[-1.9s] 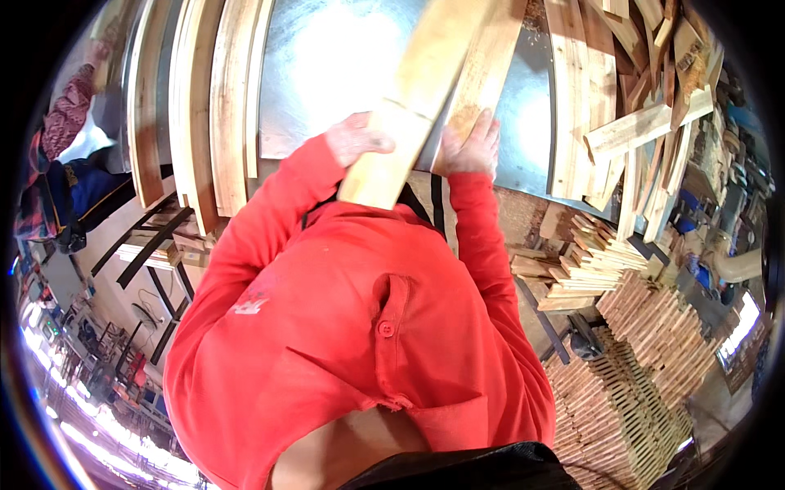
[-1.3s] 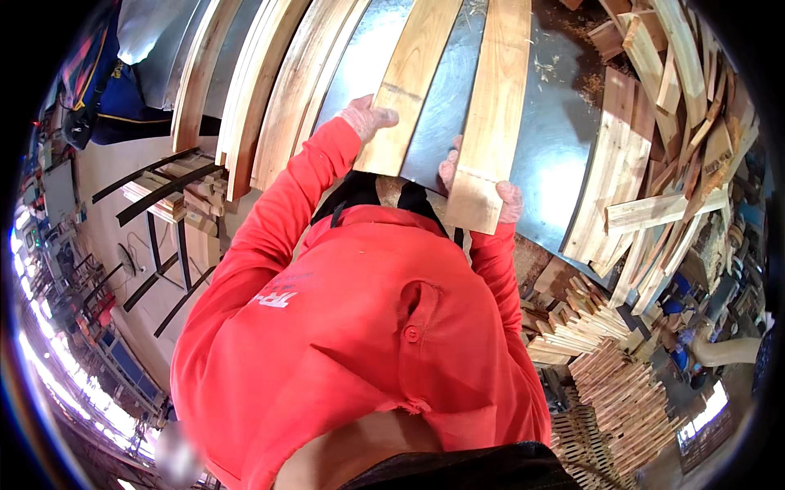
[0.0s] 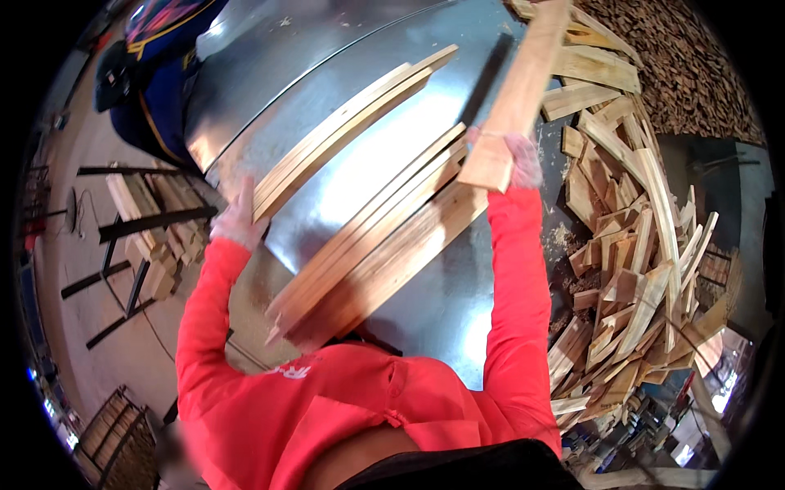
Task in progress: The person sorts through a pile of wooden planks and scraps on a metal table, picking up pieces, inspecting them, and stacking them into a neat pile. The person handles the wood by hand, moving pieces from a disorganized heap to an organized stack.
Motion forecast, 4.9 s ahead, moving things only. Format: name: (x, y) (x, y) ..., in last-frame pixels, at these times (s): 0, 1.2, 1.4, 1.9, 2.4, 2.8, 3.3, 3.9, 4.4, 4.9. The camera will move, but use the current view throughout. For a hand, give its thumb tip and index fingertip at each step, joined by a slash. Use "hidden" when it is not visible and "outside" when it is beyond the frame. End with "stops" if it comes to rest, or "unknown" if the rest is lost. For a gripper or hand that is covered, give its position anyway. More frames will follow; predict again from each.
pale plank with a dark cross mark: (343, 132) outside (454, 28) (454, 28) (454, 28) (454, 28) hidden hidden hidden hidden
long tan plank: (525, 86) (647, 314) stops
pale knotted plank: hidden hidden hidden (517, 363) (474, 329) (469, 312) (494, 302) (337, 159) hidden hidden
light pine plank: hidden hidden hidden hidden (546, 358) (509, 340) (483, 350) (483, 309) (470, 327) (453, 383)
whitish plank with small knots: (562, 412) (562, 412) (562, 412) (562, 412) (562, 412) (562, 412) (562, 412) (562, 412) (578, 417) (489, 390)
left hand: (263, 222)/(248, 177) outside (499, 147)/(496, 123) (501, 368)/(493, 358) (480, 334)/(468, 317) (475, 310)/(472, 278) (422, 333)/(412, 307) (291, 190)/(269, 157) (458, 354)/(454, 336) (455, 395)/(449, 388)
right hand: (489, 138)/(520, 115) (544, 347)/(559, 343) (557, 364)/(579, 375) (531, 353)/(531, 350) (524, 384)/(549, 374) (502, 352)/(523, 343) (515, 357)/(538, 352) (433, 320)/(478, 317) (540, 413)/(554, 434) (431, 441)/(455, 432)

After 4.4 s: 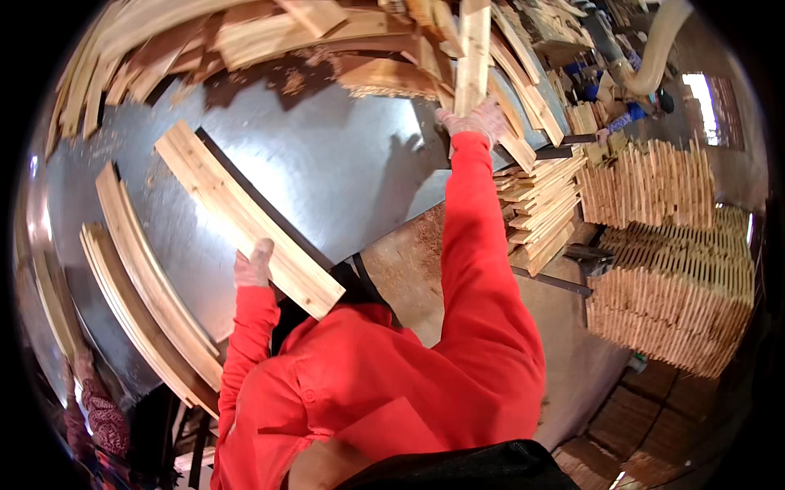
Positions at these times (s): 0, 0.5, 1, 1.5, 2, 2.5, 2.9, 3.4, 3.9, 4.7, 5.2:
light pine plank: (245, 214) (344, 233) (296, 177) (322, 171) hidden hidden hidden hidden hidden hidden hidden
whitish plank with small knots: (472, 55) (361, 189) (313, 217) (321, 196) hidden hidden hidden hidden hidden hidden hidden
cream wooden plank: (503, 116) (503, 116) (471, 100) (407, 126) (351, 186) (358, 158) (310, 164) (225, 171) hidden hidden hidden
yellowish wooden plank: hidden (473, 124) (473, 124) (473, 124) (459, 103) (326, 191) (309, 203) (255, 216) hidden hidden hidden
orange-tinted plank: (386, 76) (386, 76) (386, 76) (386, 76) (386, 76) (386, 76) (399, 141) (286, 173) hidden hidden hidden
bundle of pale planks: hidden hidden hidden hidden hidden hidden hidden hidden (184, 232) (179, 268) (155, 304)
small stack of tan planks: (150, 276) (150, 276) (150, 276) (150, 276) (150, 276) (150, 276) (150, 276) (150, 276) (150, 276) (160, 294) (170, 326)
left hand: (267, 238)/(259, 232) (353, 237)/(353, 238) (345, 247)/(336, 244) (344, 231)/(335, 223) (347, 237)/(347, 227) (356, 224)/(357, 221) (316, 215)/(314, 211) (264, 203)/(270, 201) (234, 236)/(193, 244) (192, 305)/(153, 323) (175, 336)/(167, 328)
right hand: (440, 114)/(494, 100) (410, 288)/(416, 249) (448, 110)/(471, 89) (372, 159)/(405, 129) (437, 135)/(469, 124) (405, 250)/(401, 198) (414, 166)/(408, 121) (306, 209)/(307, 198) (208, 197)/(229, 191) (210, 257)/(221, 187) (166, 289)/(168, 223)

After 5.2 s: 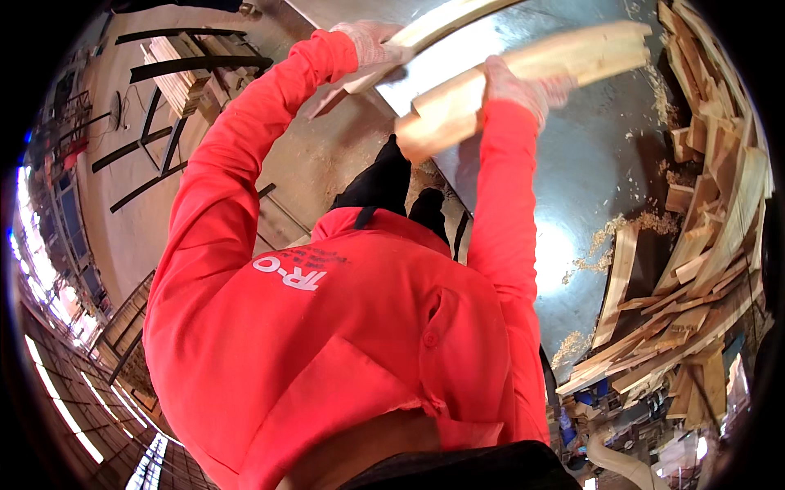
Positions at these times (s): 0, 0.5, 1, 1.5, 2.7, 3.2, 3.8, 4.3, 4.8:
bundle of pale planks: (521, 80) (508, 19) outside outside outside stops
small stack of tan planks: (411, 39) (465, 12) outside outside hidden hidden hidden hidden hidden
bunch of crossed pine planks: hidden hidden hidden hidden hidden (640, 113) (600, 145) (516, 93) (538, 89)
left hand: (409, 55)/(407, 33) (457, 72)/(449, 7) outside/(376, 1) (441, 5)/outside (527, 9)/outside (666, 100)/(655, 82) (611, 108)/(612, 105) (505, 34)/(505, 45) (549, 60)/(538, 37)
right hand: (492, 61)/(573, 88) (485, 63)/(486, 55) (417, 6)/outside (414, 35)/(430, 23) (701, 248)/(721, 281) (694, 195)/(712, 202) (676, 114)/(678, 111) (623, 59)/(660, 68) (703, 175)/(731, 153)

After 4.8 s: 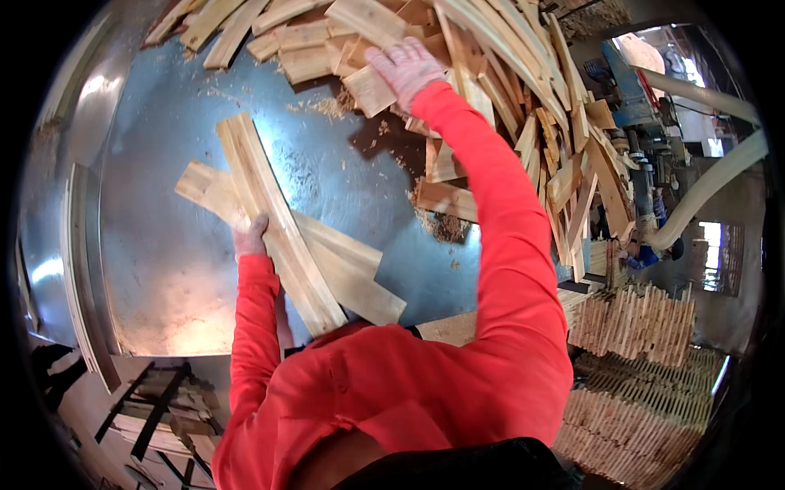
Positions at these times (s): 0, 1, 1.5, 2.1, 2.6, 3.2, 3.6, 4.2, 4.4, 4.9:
bunch of crossed pine planks: (285, 233) (140, 314) (232, 247) (190, 239) (179, 252) (409, 326) stops
wide pine board: hidden hidden hidden (278, 79) (472, 258) (540, 365) (559, 311) hidden hidden hidden
pinkish knotted plank: hidden (256, 216) (256, 216) (256, 216) (256, 216) (327, 221) (327, 228) (378, 279) (287, 286) (145, 267)
smooth pale plank: hidden (333, 203) (333, 203) (333, 203) (333, 203) (333, 203) (333, 203) (333, 203) (425, 239) (258, 194)
left hand: (262, 217)/(245, 208) (143, 215)/(140, 206) (272, 299)/(229, 270) (221, 287)/(183, 260) (220, 281)/(172, 260) (321, 209)/(275, 176) (313, 175)/(308, 182) (356, 265)/(347, 234) (266, 288)/(250, 238) (156, 291)/(139, 269)
right hand: (394, 101)/(377, 55) (327, 82)/(344, 46) (250, 246)/(264, 249) (322, 110)/(287, 76) (457, 287)/(457, 264) (524, 374)/(521, 378) (559, 310)/(556, 312) (554, 310)/(554, 296) (449, 261)/(475, 232) (334, 267)/(338, 219)

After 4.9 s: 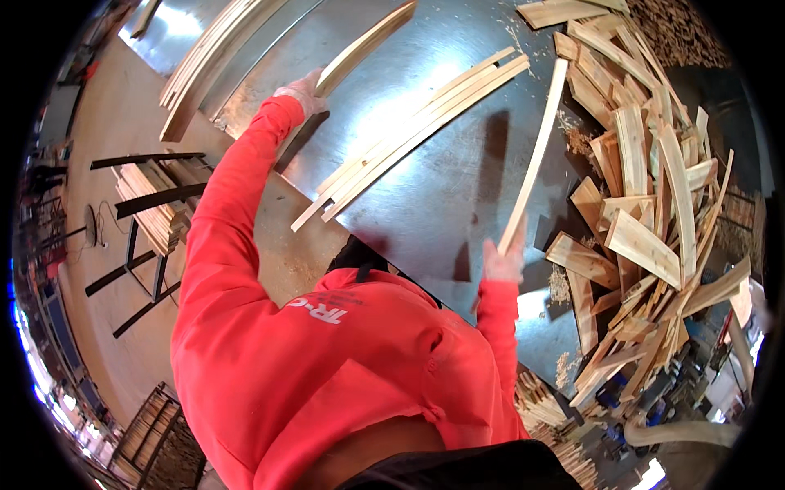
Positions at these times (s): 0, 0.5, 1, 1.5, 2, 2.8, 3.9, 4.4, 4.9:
bunch of crossed pine planks: (411, 132) (435, 122) (450, 144) (468, 148) (476, 134) (405, 55) (261, 38) stops
pinkish knotted plank: (337, 73) (308, 105) (308, 105) (308, 105) (308, 105) hidden hidden hidden hidden
smooth pale plank: (536, 153) (460, 122) hidden hidden hidden hidden hidden hidden hidden
thin grainy plank: hidden hidden hidden (429, 121) (393, 82) (331, 50) (358, 86) (269, 25) (98, 252)
left hand: (323, 101)/(324, 70) (380, 194)/(374, 131) (409, 165)/(408, 172) (404, 150)/(406, 140) (382, 99)/(371, 99) (373, 109)/(353, 48) (284, 78)/(286, 30) (230, 103)/(219, 96) (118, 261)/(118, 269)
right hand: (490, 244)/(526, 218) (410, 164)/(416, 157) (458, 157)/(463, 154) (417, 204)/(474, 192) (435, 200)/(492, 188) (336, 153)/(424, 114) (432, 92)/(416, 70) (339, 117)/(372, 91) (239, 71)/(265, 51)

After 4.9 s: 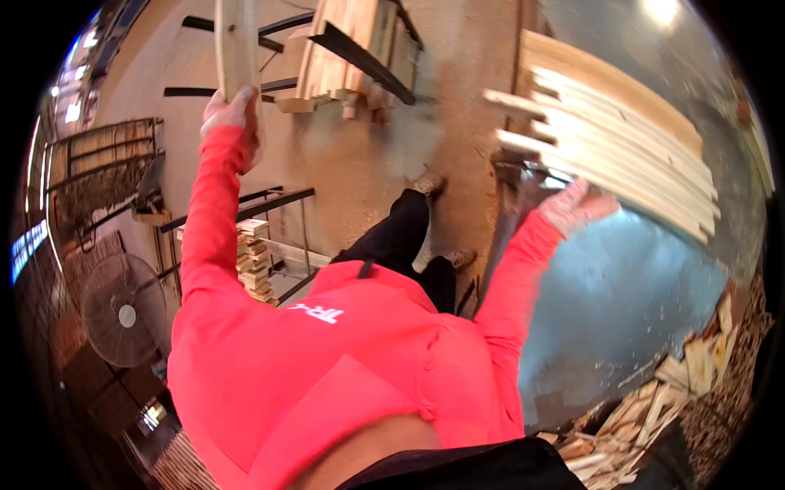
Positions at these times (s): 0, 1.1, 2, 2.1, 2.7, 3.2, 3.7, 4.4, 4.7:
bunch of knotty reddish planks: hidden hidden (550, 375) (552, 380) (519, 356) (540, 343) (570, 278) (562, 296) (562, 296)
long cream plank: hidden hidden outside (575, 487) (597, 462) (546, 392) hidden hidden hidden
pale yellow knotted plank: hidden hidden hidden hidden outside outside outside (548, 469) (561, 429)
pale plank with reddish grain: hidden hidden (593, 439) (593, 439) (593, 439) (593, 439) (593, 439) (551, 434) (562, 415)
left hand: (251, 88)/(239, 89) (415, 252)/(424, 244) (530, 430)/(540, 422) (534, 436)/(543, 425) (515, 401)/(516, 387) (539, 400)/(547, 388) (540, 328)/(562, 304) (527, 403)/(543, 390) (536, 353)/(551, 335)
right hand: (588, 186)/(610, 197) (521, 443)/(533, 451) outside outside (576, 465)/(586, 475) (562, 448)/(558, 465) (518, 449)/(523, 442) (537, 439)/(562, 449) (584, 429)/(594, 415)

